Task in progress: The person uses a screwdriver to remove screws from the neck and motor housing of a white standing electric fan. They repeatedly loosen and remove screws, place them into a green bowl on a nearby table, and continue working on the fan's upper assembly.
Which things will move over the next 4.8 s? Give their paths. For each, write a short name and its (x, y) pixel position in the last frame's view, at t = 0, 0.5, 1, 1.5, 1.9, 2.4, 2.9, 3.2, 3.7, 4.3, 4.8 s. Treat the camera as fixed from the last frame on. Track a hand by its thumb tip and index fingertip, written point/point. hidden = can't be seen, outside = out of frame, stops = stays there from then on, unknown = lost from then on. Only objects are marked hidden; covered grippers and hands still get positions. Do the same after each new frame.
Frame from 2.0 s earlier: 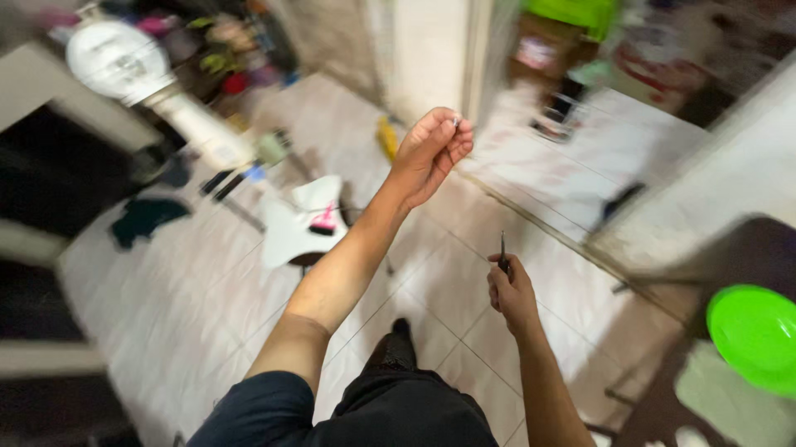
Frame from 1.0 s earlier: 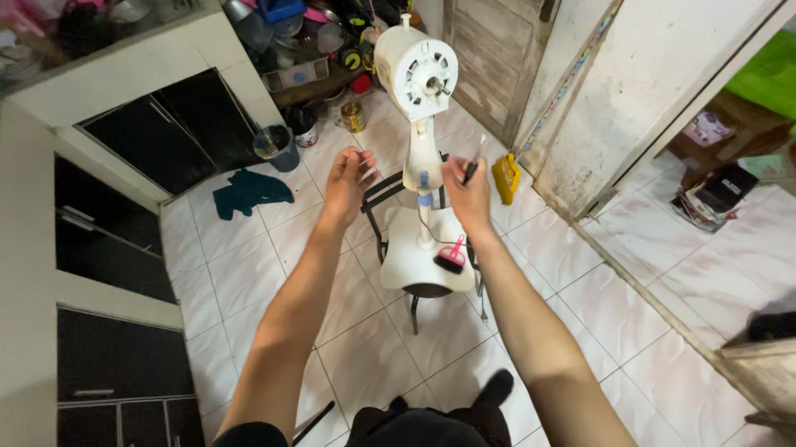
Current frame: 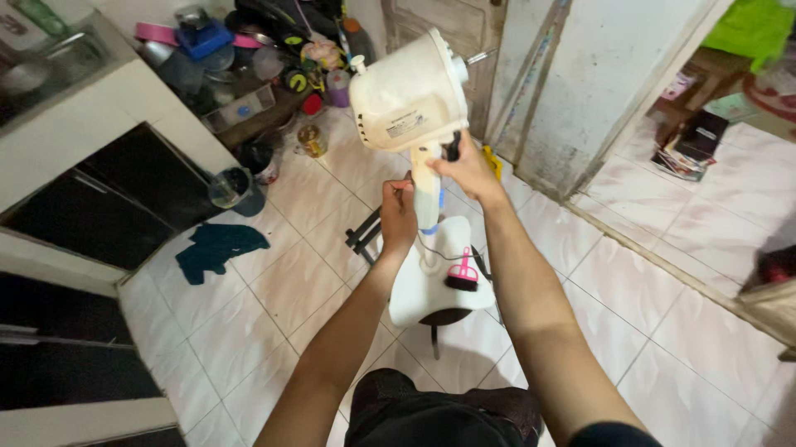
black-handled screwdriver: (454, 147) (498, 203) (527, 215) (509, 203) (508, 201) (511, 204) (513, 175) (511, 166) (511, 164) (510, 148) (539, 157)
white standing electric fan: (425, 164) (460, 166) (460, 166) (460, 166) (460, 166) (460, 166) (460, 166) (460, 166) (460, 166) (460, 166) (503, 170)
small silver screw: hidden hidden (482, 180) (471, 166) (465, 165) (472, 164) (486, 127) (485, 124) (487, 122) (502, 125) (515, 132)
left hand: (409, 187)/(408, 186) (428, 205)/(432, 199) (474, 169)/(476, 160) (453, 162)/(459, 156) (457, 169)/(465, 164) (465, 169)/(472, 164) (476, 137)/(488, 128) (475, 129)/(487, 120) (479, 128)/(489, 120) (470, 153)/(480, 146) (484, 141)/(417, 80)
right hand: (429, 162)/(440, 128) (498, 186)/(490, 189) (523, 227)/(522, 204) (510, 215)/(513, 190) (510, 211)/(514, 188) (510, 213)/(513, 193) (514, 192)/(520, 180) (511, 181)/(519, 168) (511, 183)/(520, 167) (509, 177)/(516, 158) (554, 159)/(552, 166)

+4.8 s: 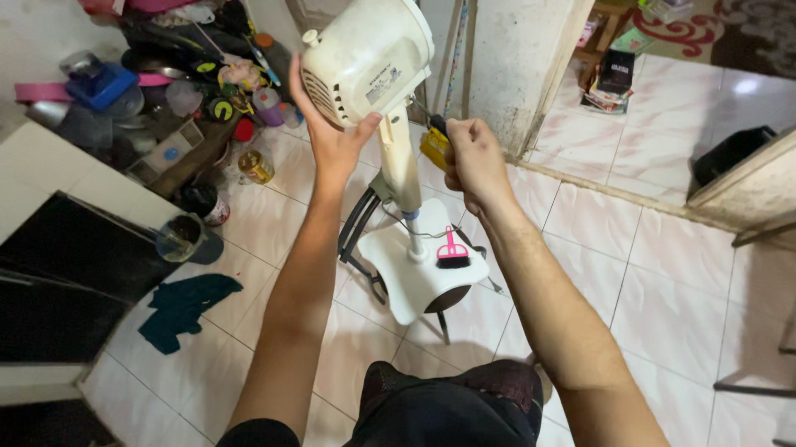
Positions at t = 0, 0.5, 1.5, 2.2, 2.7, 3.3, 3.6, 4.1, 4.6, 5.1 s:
white standing electric fan: (394, 134) (393, 136) (394, 132) (394, 141) (386, 139) (373, 147) (375, 147) (381, 149) (385, 147) (388, 150)
right hand: (450, 121)/(451, 129) (440, 124)/(439, 133) (447, 141)/(447, 124) (439, 121)/(440, 129) (436, 145)/(442, 126) (429, 144)/(439, 134) (441, 129)/(451, 124) (423, 135)/(433, 123) (431, 132)/(439, 111) (439, 142)/(441, 115)

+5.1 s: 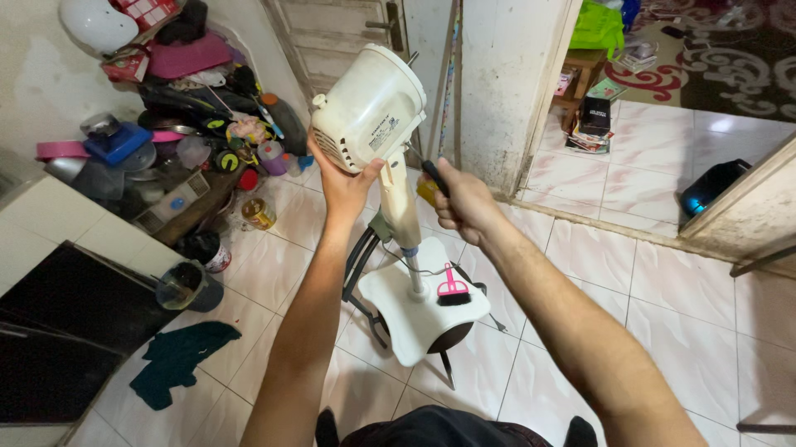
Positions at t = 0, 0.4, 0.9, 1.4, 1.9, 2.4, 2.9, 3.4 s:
black-handled screwdriver: (430, 170) (426, 167) (432, 159) (437, 167) (426, 163) (425, 163) (427, 166) (437, 190)
left hand: (382, 160)/(319, 121) (385, 164)/(321, 125) (388, 166)/(323, 127) (387, 164)/(321, 128) (384, 165)/(319, 129) (386, 162)/(318, 126) (390, 167)/(324, 129) (392, 173)/(324, 135)
right hand: (435, 181)/(435, 158) (436, 177)/(442, 166) (442, 194)/(427, 162) (441, 176)/(444, 168) (424, 171)/(443, 175) (426, 164)/(436, 167) (436, 190)/(435, 165) (438, 182)/(434, 186)

